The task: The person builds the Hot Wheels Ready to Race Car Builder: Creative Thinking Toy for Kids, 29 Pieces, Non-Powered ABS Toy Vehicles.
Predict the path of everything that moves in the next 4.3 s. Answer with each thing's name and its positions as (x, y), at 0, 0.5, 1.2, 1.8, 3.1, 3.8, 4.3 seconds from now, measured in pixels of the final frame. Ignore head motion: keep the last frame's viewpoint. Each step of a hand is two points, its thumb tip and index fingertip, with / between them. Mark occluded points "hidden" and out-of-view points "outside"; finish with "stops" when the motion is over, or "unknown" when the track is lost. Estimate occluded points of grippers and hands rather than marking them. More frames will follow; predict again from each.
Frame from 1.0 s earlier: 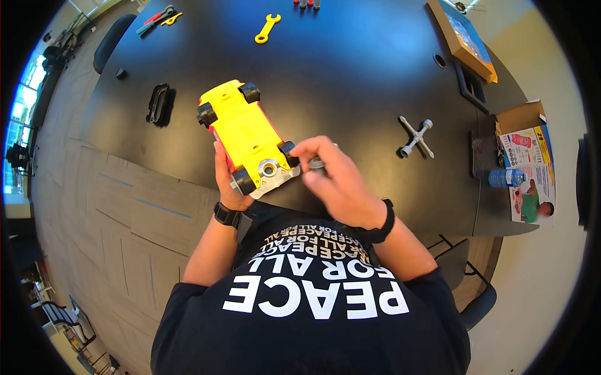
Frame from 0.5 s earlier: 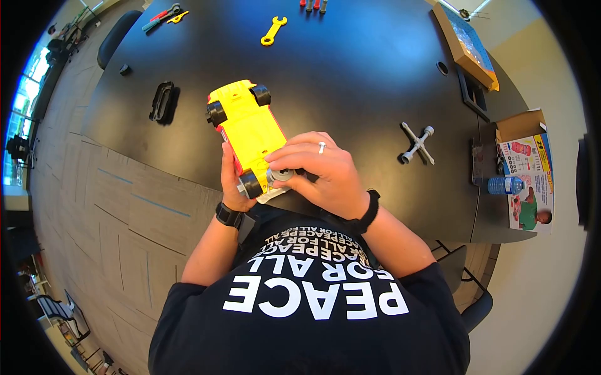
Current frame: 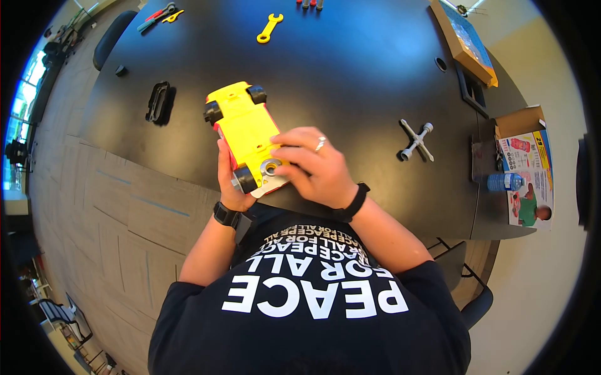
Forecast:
red and yellow toy car: (246, 137) (247, 138) (245, 140) (250, 140) (264, 146) (265, 147) (333, 109)
gray cross wrench: (416, 140) (416, 140) (416, 140) (416, 140) (325, 192) (328, 193) (436, 160)
gray plastic bolt: (287, 154) (296, 137) (312, 137) (275, 171) (289, 196) (291, 195) hidden
left hand: (215, 136)/(255, 119) (212, 140)/(246, 117) (212, 141)/(244, 120) (216, 140)/(248, 121) (248, 141)/(267, 119) (253, 141)/(265, 120) (301, 136)/(328, 76)
right hand: (280, 163)/(280, 153) (381, 165)/(385, 155) (309, 142)/(307, 130) (332, 153)/(335, 118) (349, 190)/(350, 179) (346, 190)/(359, 187) (445, 169)/(438, 166)

